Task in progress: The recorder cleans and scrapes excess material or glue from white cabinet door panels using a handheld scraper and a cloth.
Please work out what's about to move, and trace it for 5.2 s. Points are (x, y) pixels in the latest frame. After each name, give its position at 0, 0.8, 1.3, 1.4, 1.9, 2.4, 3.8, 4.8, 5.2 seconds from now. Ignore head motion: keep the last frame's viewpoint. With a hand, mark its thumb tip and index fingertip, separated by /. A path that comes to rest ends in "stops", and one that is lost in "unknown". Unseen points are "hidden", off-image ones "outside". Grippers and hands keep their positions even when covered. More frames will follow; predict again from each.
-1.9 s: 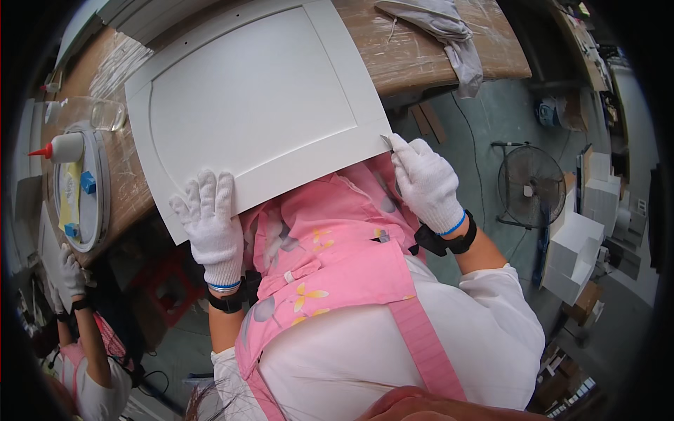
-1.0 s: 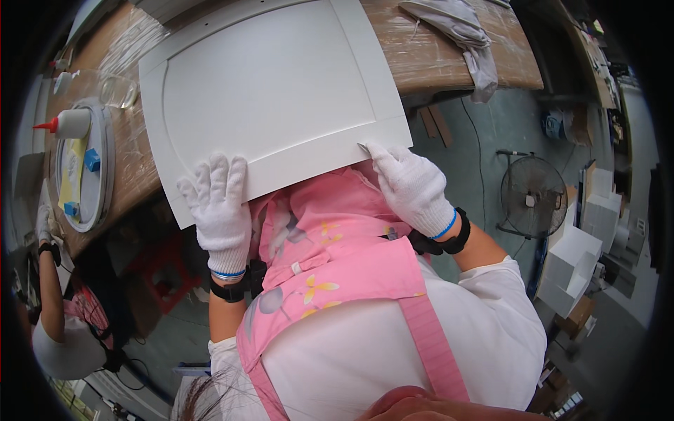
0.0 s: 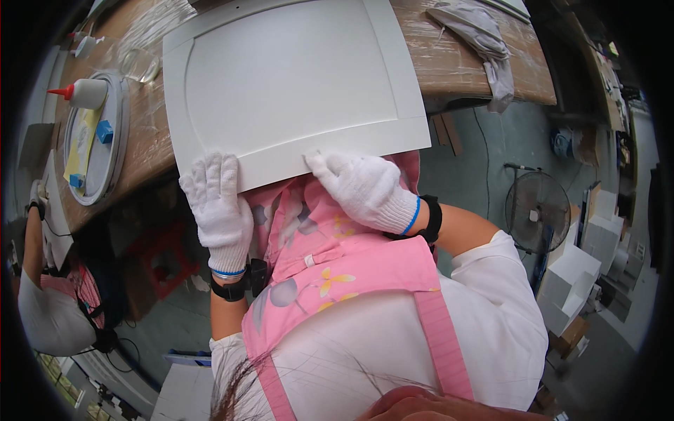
white cabinet door panel: (291, 76) (297, 74) (298, 73) (297, 73) (298, 73) (301, 72) (280, 78) (302, 73) (328, 76)
small metal scraper blade: (307, 161) (431, 117) (406, 124) (405, 122) (409, 119) (415, 124) (358, 144) (338, 116) (306, 163)
left hand: (227, 196)/(229, 157) (267, 184)/(252, 148) (255, 177)/(264, 144) (254, 177)/(264, 145) (251, 177)/(263, 143) (246, 179)/(261, 143) (183, 225)/(160, 216) (249, 193)/(259, 183) (281, 183)/(293, 180)
right hand: (338, 179)/(311, 152) (439, 135)/(435, 109) (432, 134)/(411, 117) (432, 133)/(410, 117) (434, 132)/(412, 115) (444, 130)/(422, 115) (376, 145)/(363, 136) (349, 135)/(345, 119) (333, 188)/(310, 160)

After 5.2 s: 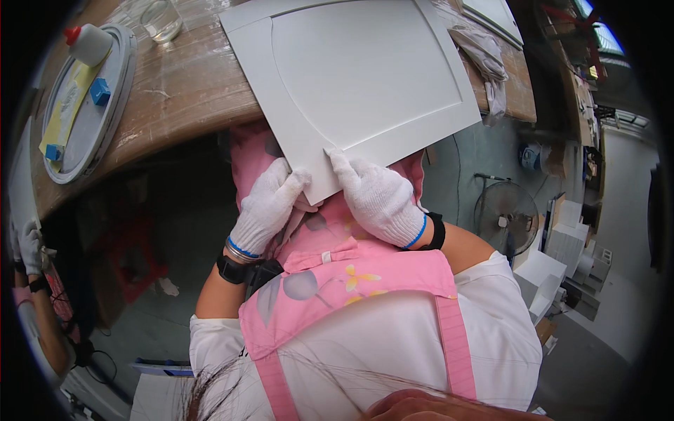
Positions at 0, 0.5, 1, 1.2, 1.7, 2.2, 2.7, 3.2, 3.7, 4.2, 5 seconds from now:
white cabinet door panel: (358, 74) (361, 74) (359, 76) (359, 71) (359, 71) (359, 71) (359, 71) (363, 70) (365, 68) (363, 70) (338, 103)
small metal scraper blade: (329, 154) (368, 144) (313, 182) (330, 158) (333, 160) (336, 164) (318, 213) (365, 133) (366, 109) (359, 110) (323, 35)
left hand: (303, 172)/(309, 171) (296, 178)/(308, 172) (293, 177)/(305, 169) (268, 185)/(279, 171) (248, 191)/(255, 176) (229, 191)/(238, 174) (258, 174)/(262, 159) (303, 150)/(301, 136) (303, 149)/(304, 134) (303, 150)/(305, 134) (254, 145)/(260, 131)
right hand: (352, 181)/(335, 151) (376, 175)/(370, 140) (344, 204)/(321, 169) (348, 189)/(333, 155) (320, 222)/(296, 201) (352, 183)/(339, 158) (352, 199)/(329, 185) (383, 144)/(379, 135) (381, 123)/(376, 123) (374, 123)/(369, 118) (332, 44)/(333, 40)

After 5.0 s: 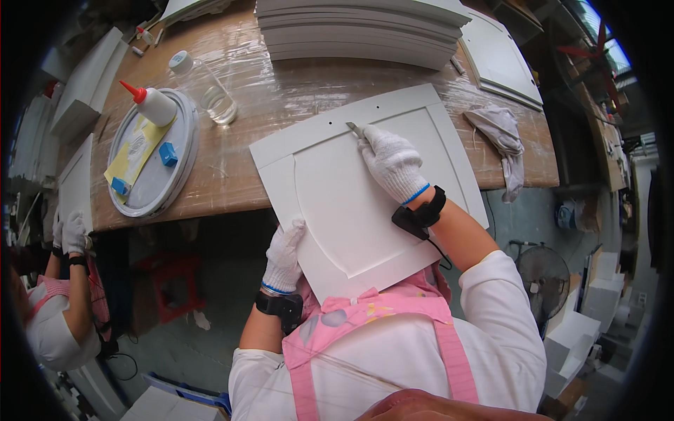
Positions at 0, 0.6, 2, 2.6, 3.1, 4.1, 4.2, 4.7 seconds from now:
white cabinet door panel: (366, 192) (364, 191) (367, 192) (372, 191) (372, 192) (370, 189) (368, 188) (383, 182)
small metal scraper blade: (355, 129) (374, 121) (303, 108) (297, 131) (307, 126) (292, 96) (300, 87) (300, 87)
left hand: (296, 222)/(302, 209) (300, 222)/(306, 209) (306, 220)/(311, 211) (310, 218)/(317, 214) (309, 217)/(316, 211) (300, 218)/(308, 209) (296, 223)/(306, 213) (299, 208)/(299, 208)
right hand: (362, 139)/(364, 134) (379, 141)/(376, 124) (304, 131)/(305, 109) (300, 149)/(298, 131) (303, 145)/(302, 128) (295, 93)/(301, 88) (381, 79)/(389, 63) (505, 134)/(510, 122)

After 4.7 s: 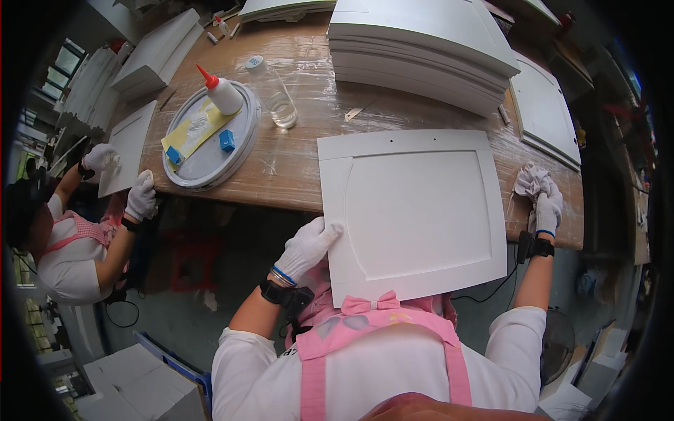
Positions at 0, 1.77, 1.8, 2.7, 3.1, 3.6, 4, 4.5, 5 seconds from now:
white cloth rag: (532, 182) (472, 219) (470, 220) (465, 219) (465, 220) (466, 218) (461, 217) (486, 172) (478, 161)
clear plastic bottle: (273, 96) (307, 141) (311, 139) (371, 125) (430, 122) (388, 115) (289, 73) (287, 83) (287, 83)
left hand: (333, 218)/(333, 219) (297, 134)/(314, 113) (303, 132)/(320, 112) (365, 121)/(382, 103) (436, 123)/(451, 106) (370, 115)/(391, 92) (306, 79)/(274, 57) (339, 203)/(307, 156) (343, 217)/(315, 177)
right hand: (540, 188)/(547, 177) (482, 227)/(466, 208) (483, 227)/(466, 207) (483, 226)/(466, 202) (481, 226)/(467, 203) (482, 227)/(467, 203) (449, 233)/(446, 205) (483, 144)/(486, 136) (470, 145)/(469, 139)

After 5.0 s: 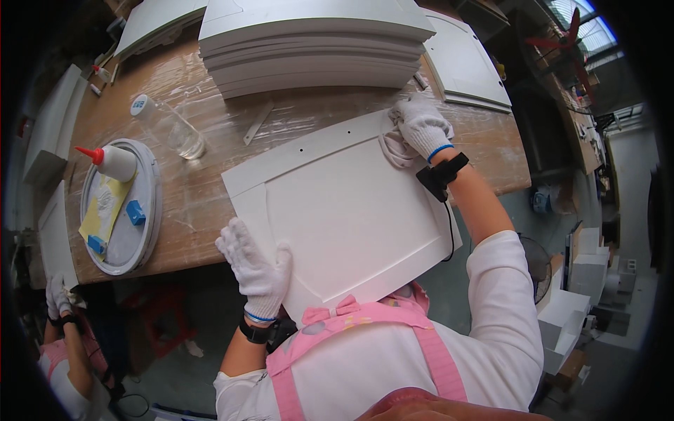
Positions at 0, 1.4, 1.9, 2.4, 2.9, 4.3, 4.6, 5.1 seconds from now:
white cabinet door panel: (343, 217) (357, 209) (357, 208) (359, 211) (356, 211) (332, 210) (339, 211) (339, 209)
white cloth rag: (402, 139) (289, 175) (264, 186) (257, 201) (275, 231) (328, 159) (443, 220) (450, 157)
left hand: (278, 247)/(233, 222) (285, 255)/(296, 259) (285, 254)/(298, 257) (286, 255)/(297, 259) (285, 253)/(294, 261) (270, 257)/(282, 256) stops
right hand: (390, 124)/(387, 117) (265, 147)/(269, 136) (241, 160)/(243, 151) (235, 186)/(234, 180) (247, 216)/(244, 209) (325, 131)/(324, 124) (444, 197)/(438, 195) (421, 155)/(416, 146)

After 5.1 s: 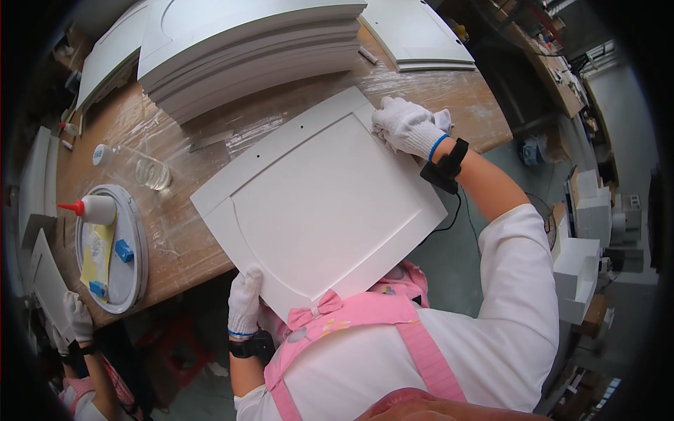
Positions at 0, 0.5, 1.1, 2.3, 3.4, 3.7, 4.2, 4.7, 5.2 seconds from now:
white cabinet door panel: (316, 204) (314, 204) (326, 201) (314, 202) (293, 219) (294, 219) (297, 220) (307, 213) (317, 201)
white cloth rag: (416, 126) (410, 116) (413, 110) (374, 137) (344, 320) (319, 206) (317, 226) (380, 248) (341, 287)
left hand: (253, 267)/(266, 261) (254, 269)/(267, 262) (256, 264)/(267, 257) (260, 286)/(271, 274) (229, 306)/(272, 278) (227, 303)/(272, 275) (227, 300)/(277, 275) (239, 297)/(266, 279) (254, 290)/(265, 276)
right hand: (385, 131)/(379, 123) (385, 125)/(381, 117) (372, 125)/(368, 116) (362, 98)/(368, 87) (337, 316)/(313, 320) (302, 202)/(290, 168) (288, 213)/(274, 186) (390, 255)/(375, 249) (338, 297)/(317, 295)

